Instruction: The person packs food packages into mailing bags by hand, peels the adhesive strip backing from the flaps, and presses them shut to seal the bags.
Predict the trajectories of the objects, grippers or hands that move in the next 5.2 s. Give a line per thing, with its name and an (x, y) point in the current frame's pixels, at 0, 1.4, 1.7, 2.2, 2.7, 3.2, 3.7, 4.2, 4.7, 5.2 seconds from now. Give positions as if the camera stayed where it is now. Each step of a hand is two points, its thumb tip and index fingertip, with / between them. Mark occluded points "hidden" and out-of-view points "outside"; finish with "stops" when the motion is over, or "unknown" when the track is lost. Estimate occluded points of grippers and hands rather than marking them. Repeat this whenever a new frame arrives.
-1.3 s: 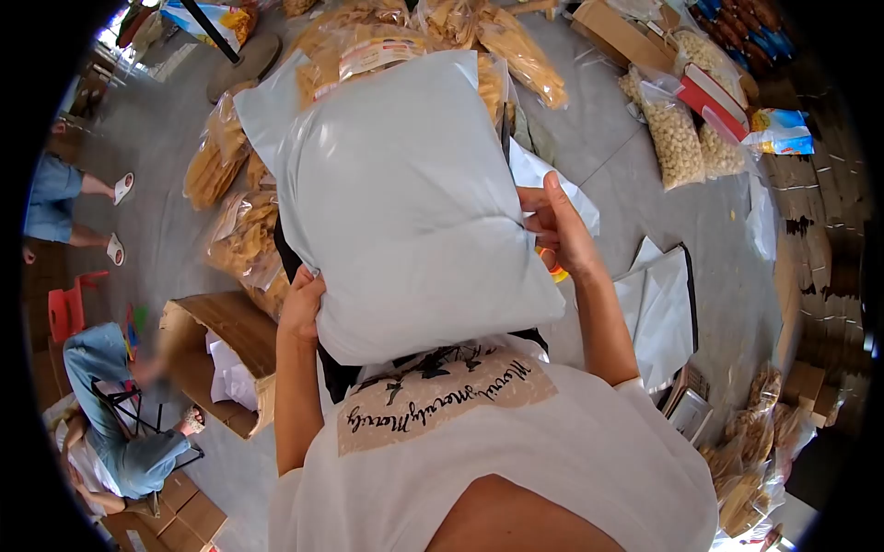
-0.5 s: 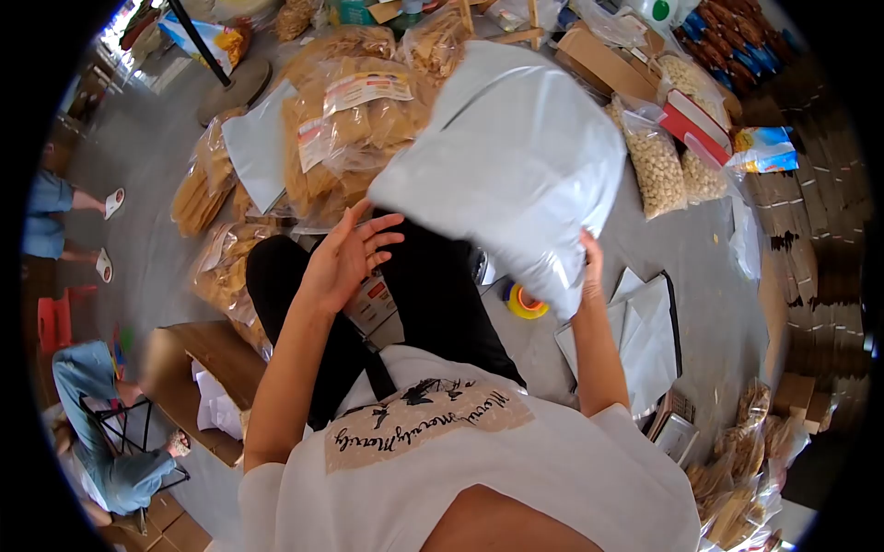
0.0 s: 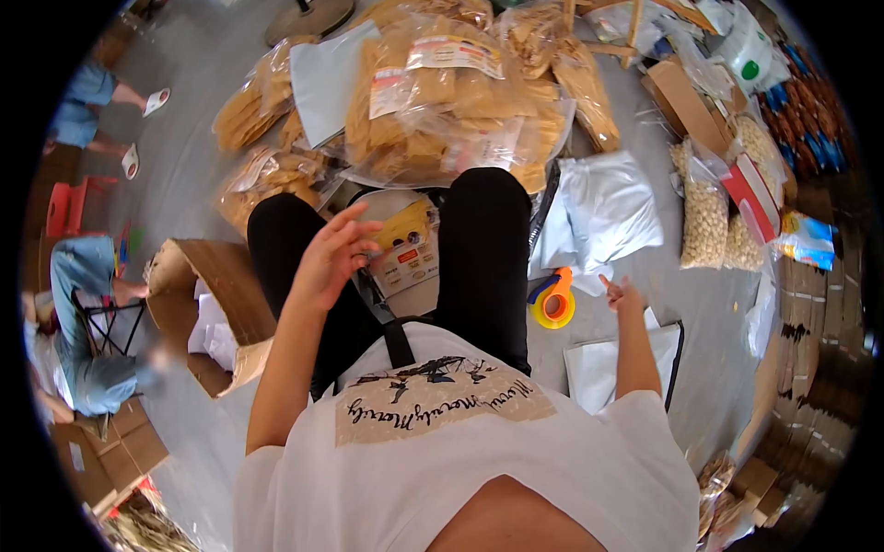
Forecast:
clear package of dried tofu strips: (449, 76) (449, 76) (452, 82) (457, 111) (472, 120) (425, 172) (426, 183) (408, 163) (436, 151) (464, 187)
left hand: (353, 222)/(367, 207) (166, 302)/(158, 288) (401, 132)/(378, 101) (426, 212)/(432, 206) (406, 176)/(405, 161) (343, 155)/(351, 149) (322, 88)/(329, 83) (333, 127)/(339, 104) (383, 101)/(402, 88) (415, 200)/(435, 185)
right hand: (627, 271)/(613, 273) (413, 174)/(412, 164) (463, 124)/(483, 111) (446, 106)/(492, 80) (423, 112)/(417, 86) (481, 172)/(436, 144) (458, 187)/(456, 176) (421, 193)/(411, 178) (436, 168)/(434, 145) (563, 225)/(574, 222)

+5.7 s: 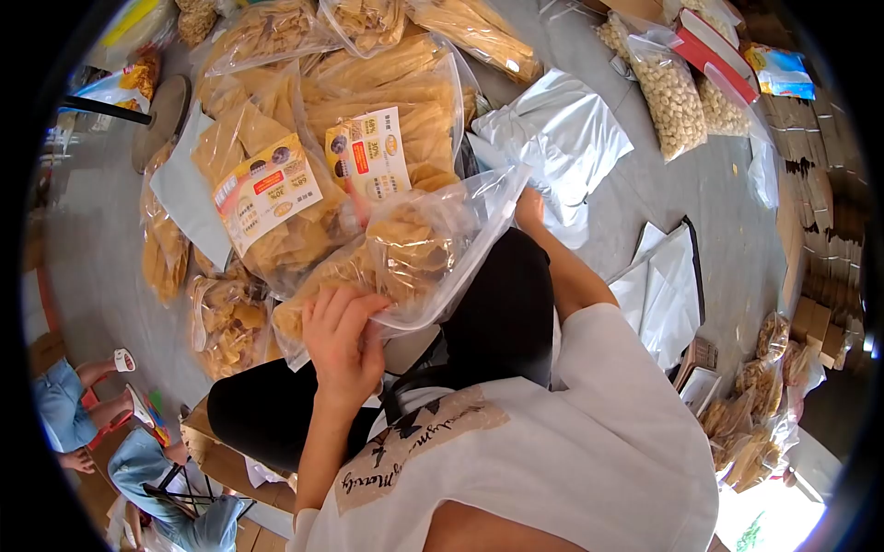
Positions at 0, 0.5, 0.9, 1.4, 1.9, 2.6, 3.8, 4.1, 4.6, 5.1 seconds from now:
clear package of dried tofu strips: (394, 259) (384, 283) (355, 325) (355, 325) (355, 325) (355, 325) (355, 325) (355, 325) (355, 325) (348, 254)
gray plastic mailing bag: (555, 210) (527, 157) (467, 165) (408, 135) (342, 122) (192, 158) (267, 210) (268, 200) (252, 220) (223, 240)
orange tape dispenser with yellow tape: (538, 292) (538, 292) (538, 292) (538, 292) (478, 182) (547, 261) (551, 294) stops
left hand: (372, 327)/(381, 304) (371, 374)/(379, 336) (368, 244)/(362, 200) (370, 143)/(361, 134) (179, 175)/(194, 155) (66, 291)/(64, 221) (308, 262)/(298, 227) (299, 253)/(295, 240) (266, 241)/(266, 228) (221, 242)/(216, 226)
right hand: (516, 197)/(516, 194) (559, 140)/(556, 127) (531, 136)/(532, 121) (476, 128)/(468, 118) (487, 186)/(487, 170) (529, 279)/(546, 266) (391, 156)/(390, 122) (402, 196)/(388, 182) (338, 377)/(297, 326) (323, 280)/(299, 272)

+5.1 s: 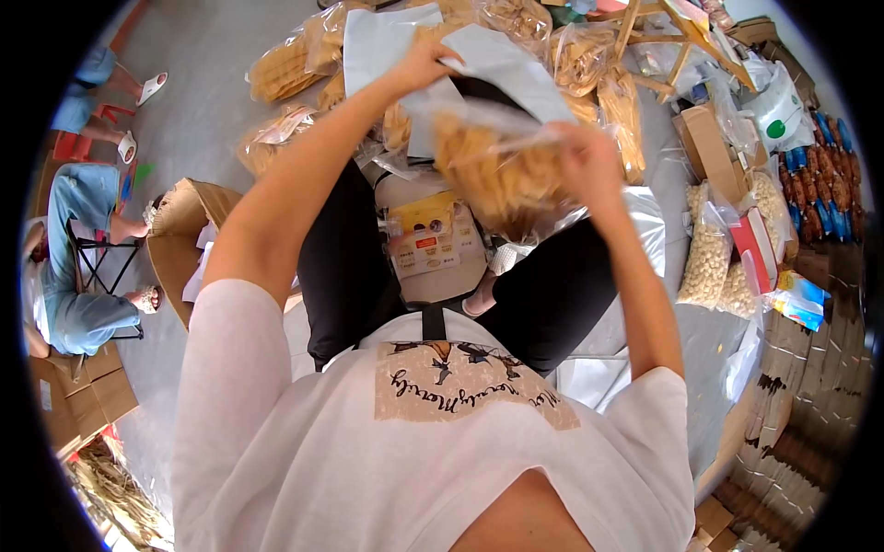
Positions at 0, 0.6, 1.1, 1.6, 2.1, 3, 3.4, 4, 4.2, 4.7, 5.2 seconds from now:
clear package of dried tofu strips: (500, 168) (470, 204) (457, 219) (457, 219) (457, 219) (438, 331) (433, 340) (457, 216) (453, 237) (458, 238) (462, 239)
gray plastic mailing bag: (490, 76) (514, 36) (487, 73) (478, 55) (489, 59) (474, 186) (445, 208) (486, 195) (495, 233) (504, 255) (493, 243)
left hand: (455, 78)/(462, 68) outside (464, 35)/(464, 20) (356, 28)/(364, 17) (393, 77)/(397, 72) (338, 246)/(351, 255) (338, 294)/(329, 269) (277, 211)/(291, 171) (337, 262)/(352, 223) (379, 353)/(410, 335) (336, 317)/(371, 277)
right hand: (562, 142)/(552, 127) (510, 354)/(481, 337) (597, 91)/(605, 54) (614, 88)/(611, 79) (589, 139)/(588, 118) (592, 290)/(602, 261) (555, 328)/(547, 296) (689, 287)/(690, 260) (712, 337)/(714, 318) (410, 304)/(414, 257) (531, 319)/(545, 287)

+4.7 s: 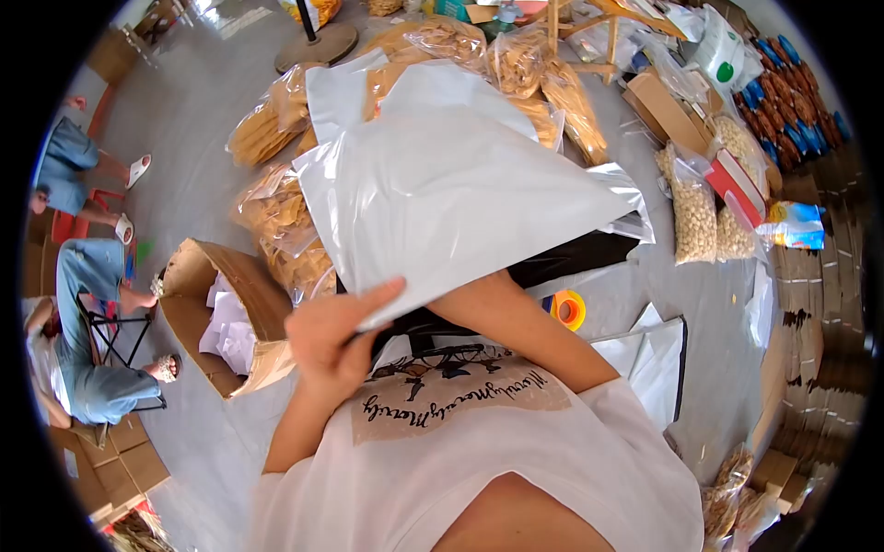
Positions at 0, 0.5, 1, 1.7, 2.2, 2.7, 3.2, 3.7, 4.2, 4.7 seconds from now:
gray plastic mailing bag: (456, 207) (450, 208) (429, 193) (426, 199) (434, 205) (429, 222) (382, 217) (392, 220) (405, 247) (394, 248)
left hand: (370, 313)/(388, 282) (333, 305)/(356, 256) (310, 287)/(305, 257) (315, 310)/(309, 278) (314, 329)/(317, 291) (280, 320)/(288, 297) (280, 258)/(241, 219) (289, 287)/(281, 274) (328, 342)/(335, 343) (322, 332)/(332, 331)
right hand: (391, 271)/(387, 230) (506, 271)/(508, 237) (481, 210)/(490, 184) (487, 216)/(488, 191) (427, 263)/(426, 234) (622, 215)/(611, 177) (561, 254)/(552, 232) (583, 246)/(575, 242) (554, 298)/(552, 296) (541, 285)/(538, 298)

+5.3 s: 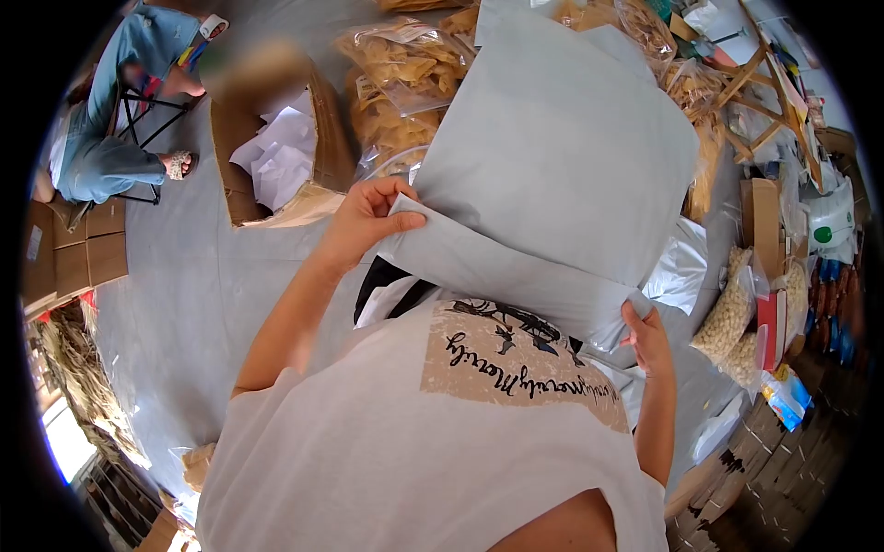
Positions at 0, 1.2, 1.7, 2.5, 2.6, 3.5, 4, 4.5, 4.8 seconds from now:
gray plastic mailing bag: (546, 179) (560, 170) (558, 168) (553, 188) (554, 190) (553, 178) (537, 178) (546, 181) (567, 180)
clear adhesive backing strip: hidden (437, 199) (422, 186) (772, 345) (787, 387) hidden hidden hidden hidden
left hand: (422, 220)/(420, 204) (418, 211)/(422, 205) (414, 216)/(410, 214) (388, 226)/(358, 220) (383, 227)/(352, 222) (395, 154)/(380, 161) (447, 167)/(451, 163) (502, 222)/(487, 163) (560, 195)/(547, 149)
right hand: (626, 302)/(620, 301) (462, 190)/(465, 194) (448, 193)/(451, 188) (807, 362)/(802, 356) (785, 395)/(789, 396) (636, 312)/(635, 321) (611, 287)/(609, 300) (603, 289)/(625, 260) (639, 298)/(627, 265)

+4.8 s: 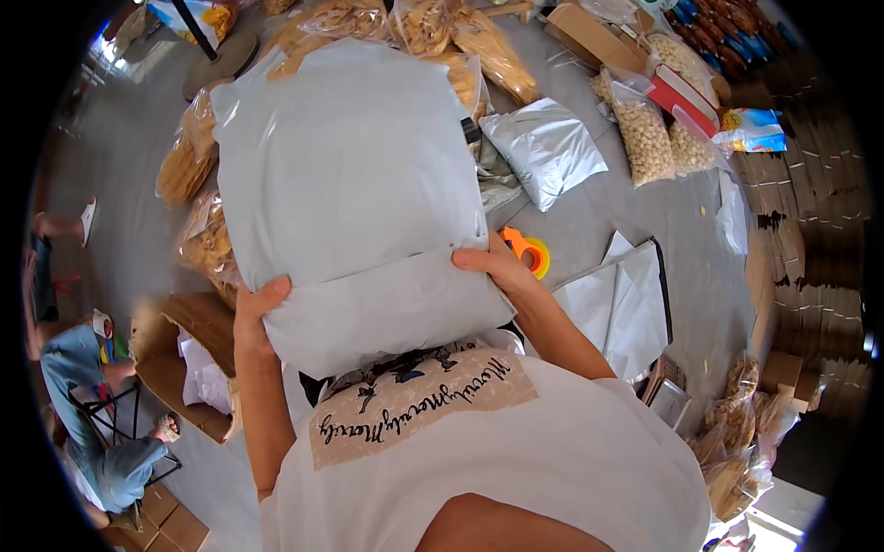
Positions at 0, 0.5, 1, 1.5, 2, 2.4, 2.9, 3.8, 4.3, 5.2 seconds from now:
gray plastic mailing bag: (359, 214) (539, 104) (546, 135) stops
gray plastic mailing bag: (352, 52) (352, 52) (352, 52) (352, 52) (352, 52) (352, 52) (350, 104) (353, 119) (353, 119) (349, 109)
clear adhesive backing strip: hidden hidden hidden hidden (289, 237) (308, 200) hidden hidden (363, 213) hidden
left hand: (289, 283)/(286, 241) (340, 132)/(352, 126) (343, 234)/(351, 220) (393, 235)/(389, 207) (290, 239)/(281, 262) (300, 207)/(287, 226) (310, 175)/(295, 180) (337, 198)/(339, 198) (363, 230)/(364, 224) (293, 153)/(290, 156)
right hand: (452, 258)/(440, 232) (629, 167)/(603, 150) (510, 236)/(508, 241) (328, 224)/(318, 220) (300, 235)/(291, 220) (355, 192)/(351, 183) (434, 132)/(450, 105) (338, 226)/(330, 218) (367, 200)/(363, 208) (373, 204)/(374, 201)

